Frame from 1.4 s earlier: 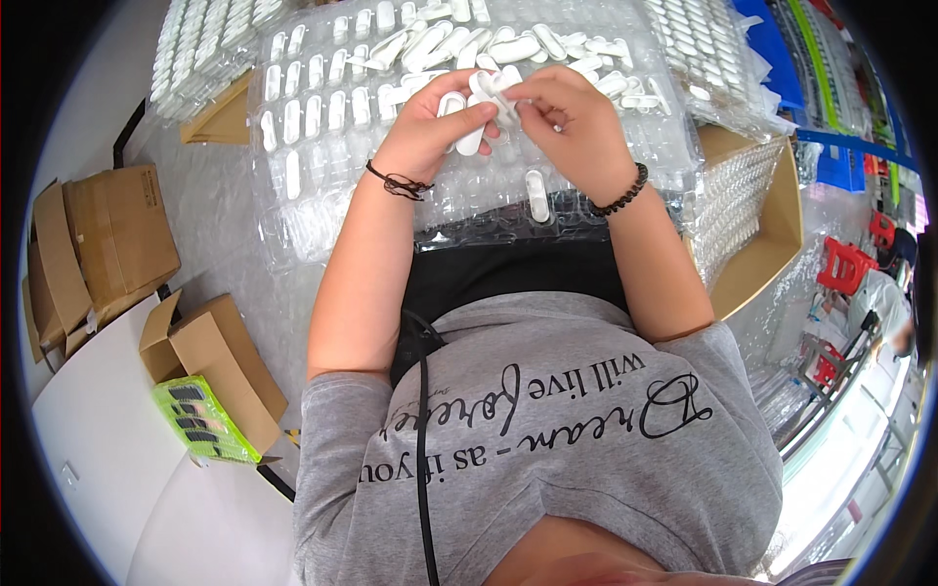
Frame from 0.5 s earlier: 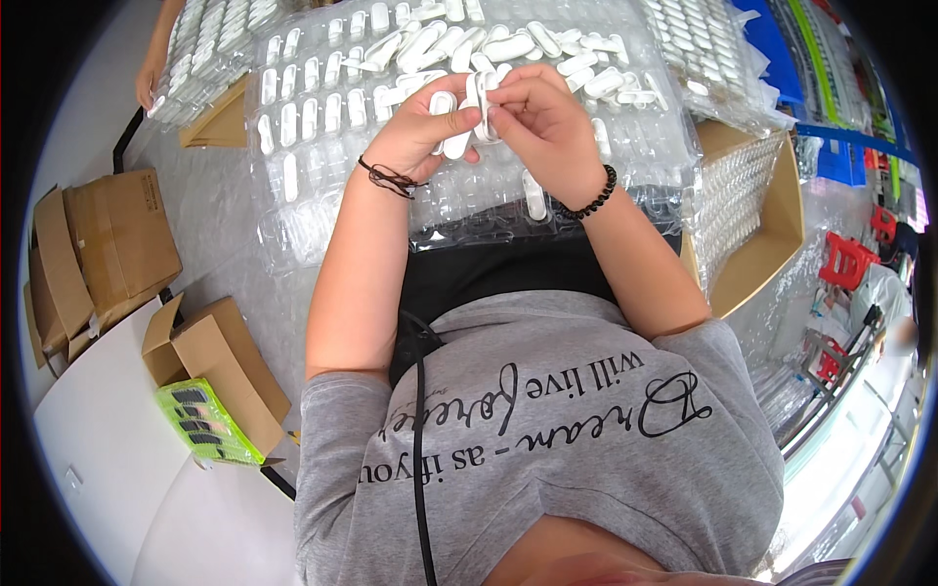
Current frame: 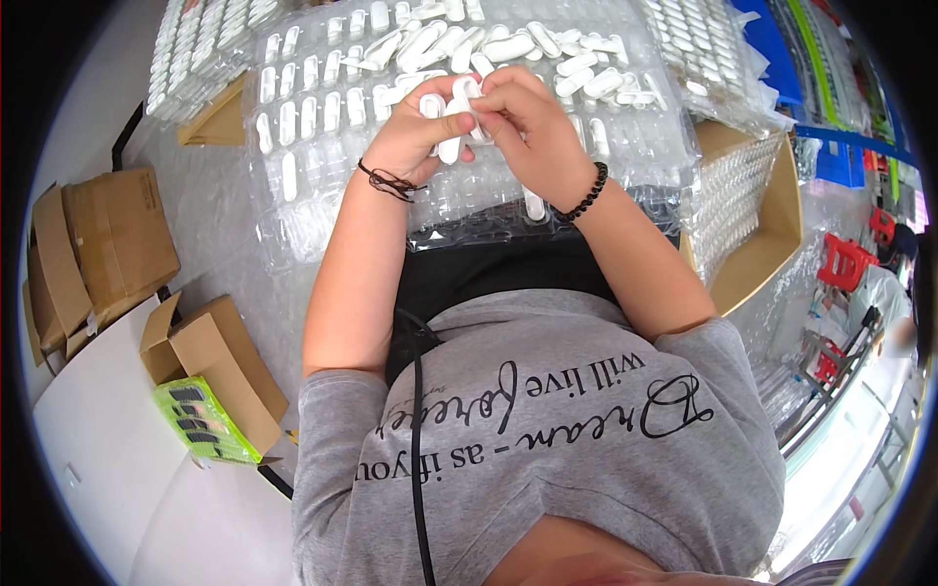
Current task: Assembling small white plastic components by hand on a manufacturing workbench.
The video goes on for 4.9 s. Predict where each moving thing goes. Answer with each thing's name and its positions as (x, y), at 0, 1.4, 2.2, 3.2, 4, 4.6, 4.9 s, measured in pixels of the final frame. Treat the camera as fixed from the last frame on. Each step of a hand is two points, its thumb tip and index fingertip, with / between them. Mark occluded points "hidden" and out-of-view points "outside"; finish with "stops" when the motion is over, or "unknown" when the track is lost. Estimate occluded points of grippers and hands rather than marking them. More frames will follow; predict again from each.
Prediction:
bunch of white plastic parts: (444, 127) (479, 129) (437, 129) (434, 128) (442, 124) (432, 130) (435, 121)
white oval plastic shell: hidden (497, 83) (463, 86) (459, 93) hidden hidden hidden
left hand: (469, 111)/(471, 81) (475, 142)/(467, 127) (455, 81)/(466, 67) (463, 97)/(470, 80) (454, 100)/(462, 97) (440, 91)/(453, 92) (445, 92)/(457, 85)
right hand: (484, 116)/(475, 106) (508, 93)/(498, 75) (481, 83)/(478, 67) (474, 99)/(465, 90) (572, 80)/(582, 71) (459, 120)/(463, 111) (518, 71)/(521, 64)

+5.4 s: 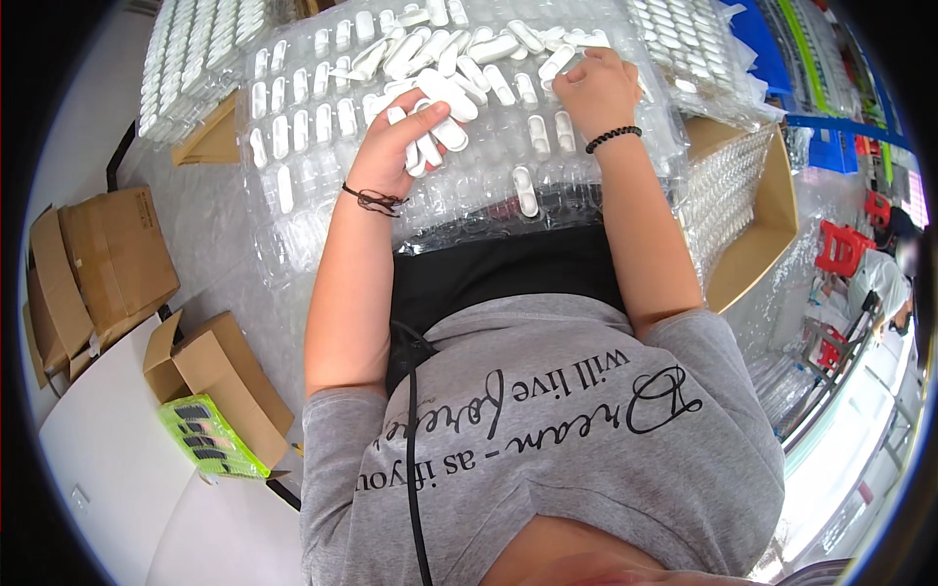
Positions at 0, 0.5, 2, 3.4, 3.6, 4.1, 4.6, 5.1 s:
bunch of white plastic parts: (428, 133) (434, 139) (439, 143) outside outside stops
white oval plastic shell: hidden hidden hidden hidden hidden hidden (527, 78) (506, 84)
left hand: (445, 105)/(450, 93) (457, 109)/(456, 98) (454, 116)/(460, 113) outside outside (483, 110)/(481, 81) (487, 108)/(487, 81) (507, 112)/(501, 76)
right hand: (564, 85)/(572, 82) (477, 101)/(473, 94) (494, 110)/(472, 95) (543, 51)/(544, 17) (547, 54)/(543, 17) (557, 84)/(542, 57) (551, 91)/(533, 70) (510, 112)/(497, 70)

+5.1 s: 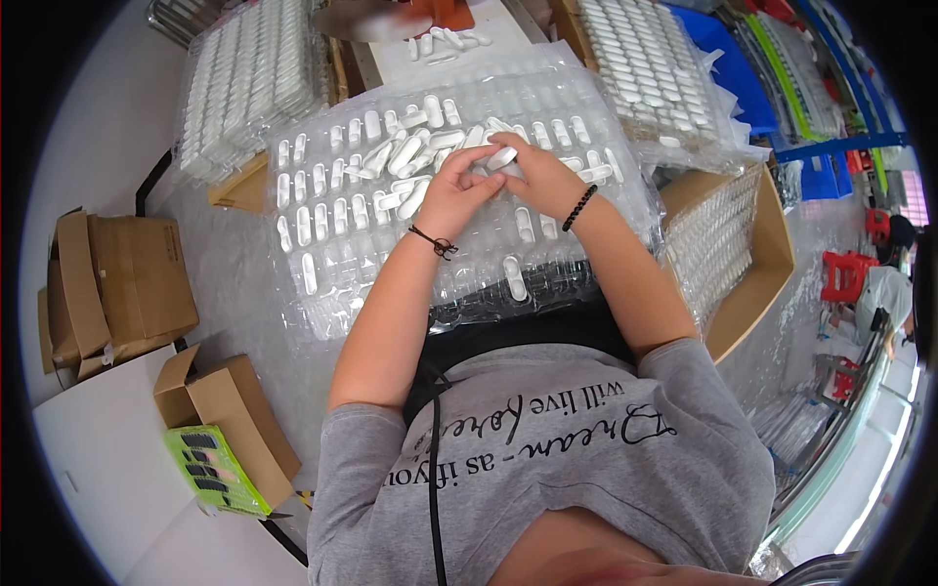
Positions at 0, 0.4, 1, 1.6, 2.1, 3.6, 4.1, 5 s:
bunch of white plastic parts: hidden (482, 159) (473, 159) (481, 162) (486, 168) (467, 177) (471, 178) (462, 173)
white oval plastic shell: hidden hidden hidden hidden hidden (486, 144) (491, 175) (491, 168)
left hand: (502, 182)/(497, 151) (483, 161)/(481, 150) (479, 160)/(470, 139) (480, 160)/(477, 141) (484, 165)/(491, 150) (482, 158)/(482, 147) (484, 159)/(496, 158) (481, 160)/(481, 144)
right hand: (505, 182)/(494, 146) (519, 183)/(506, 151) (515, 187)/(500, 176) (501, 172)/(492, 152) (503, 178)/(501, 157) (497, 157)/(497, 145) (506, 174)/(490, 170) (499, 173)/(499, 165)

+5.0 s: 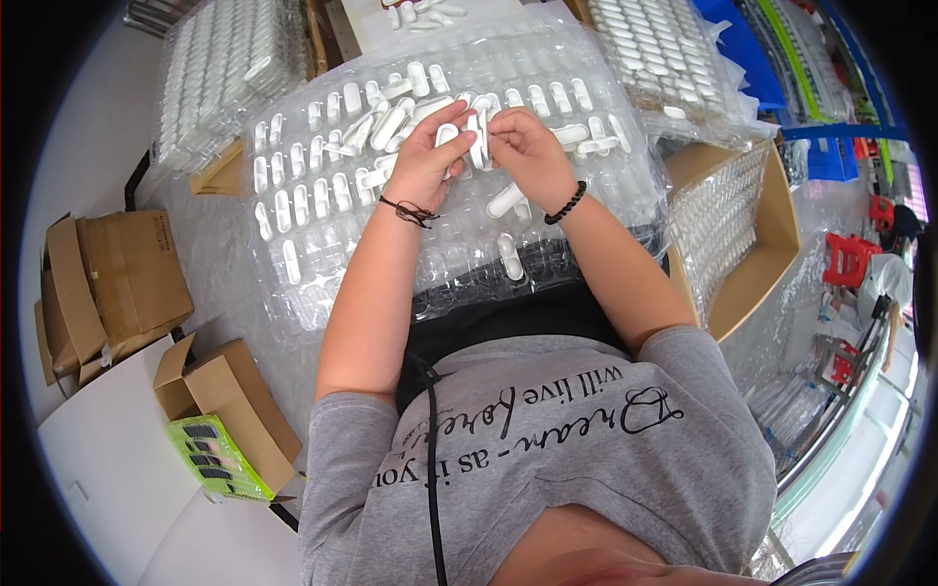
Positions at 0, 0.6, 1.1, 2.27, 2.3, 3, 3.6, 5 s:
white oval plastic shell: hidden hidden (470, 116) (461, 118) (460, 118) (463, 117) (485, 121) (478, 135)
left hand: (468, 131)/(467, 113) (460, 137)/(466, 118) (436, 116)/(442, 101) (450, 114)/(454, 109) (449, 113)/(454, 109) (452, 112)/(457, 111) (475, 133)/(470, 112) (475, 132)/(476, 129)
right hand: (488, 145)/(488, 136) (476, 158)/(473, 148) (488, 118)/(477, 107) (503, 104)/(522, 97) (504, 105)/(524, 98) (521, 105)/(515, 95) (495, 131)/(496, 125) (488, 149)/(484, 137)

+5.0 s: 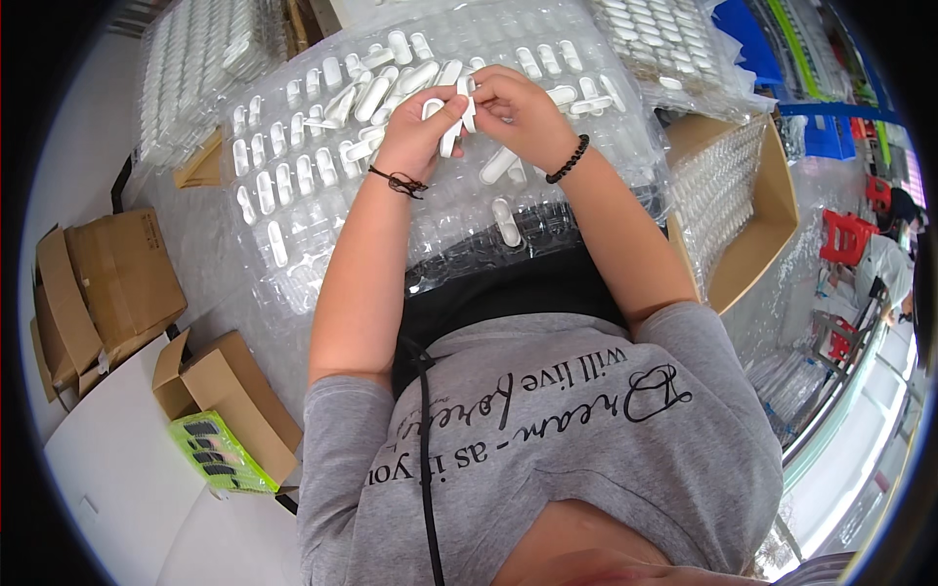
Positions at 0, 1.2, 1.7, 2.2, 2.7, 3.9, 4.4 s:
white oval plastic shell: hidden (529, 68) (443, 79) (460, 88) (461, 90) (468, 96) (453, 89)
left hand: (463, 101)/(464, 98) (463, 105)/(457, 83) (449, 90)/(449, 74) (462, 96)/(464, 86) (465, 97)/(467, 90) (471, 109)/(477, 98) (450, 91)/(459, 86)
right hand: (477, 118)/(472, 105) (537, 82)/(539, 78) (514, 95)/(518, 84) (510, 116)/(520, 110) (515, 119)/(531, 109) (495, 104)/(490, 92) (494, 124)/(479, 116)

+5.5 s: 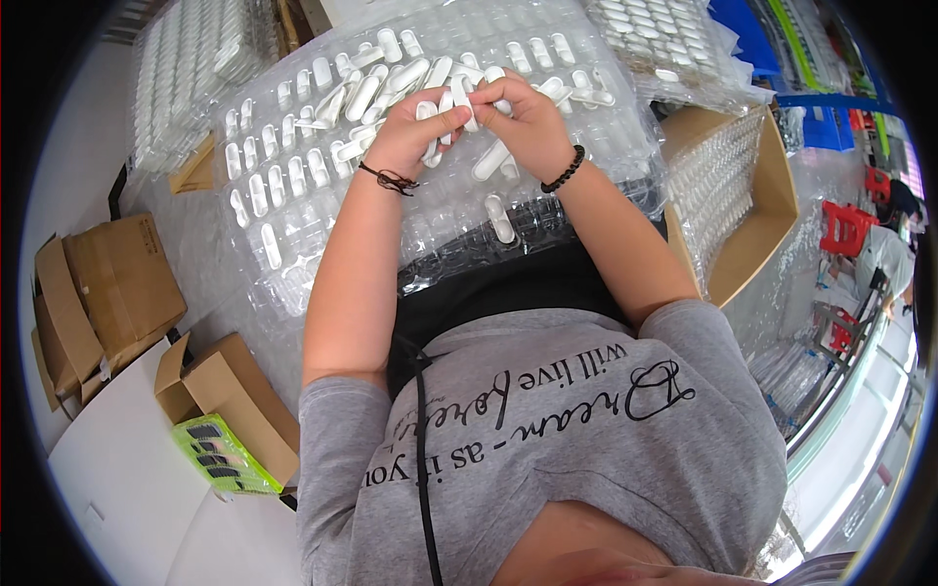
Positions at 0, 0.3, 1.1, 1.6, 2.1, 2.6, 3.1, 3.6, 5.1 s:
bunch of white plastic parts: (441, 120) (440, 119) (413, 112) (380, 112) (383, 110) (422, 120) (446, 142) (445, 120) (450, 127)
white oval plastic cover: (491, 160) (491, 160) (491, 160) (491, 160) (491, 160) (486, 129) (480, 98) (504, 107) hidden
left hand: (464, 111)/(467, 103) (463, 106)/(468, 95) (410, 79)/(421, 75) (348, 83)/(362, 73) (352, 82)/(364, 71) (415, 82)/(438, 77) (476, 131)/(477, 106) (469, 106)/(469, 81) (472, 119)/(478, 95)
right hand: (474, 112)/(470, 104) (485, 109)/(477, 100) (507, 111)/(494, 98) (518, 97)/(523, 90) (514, 117)/(504, 113) (500, 126)/(488, 116) (480, 128)/(449, 116) (513, 98)/(488, 71) (487, 110)/(510, 96)

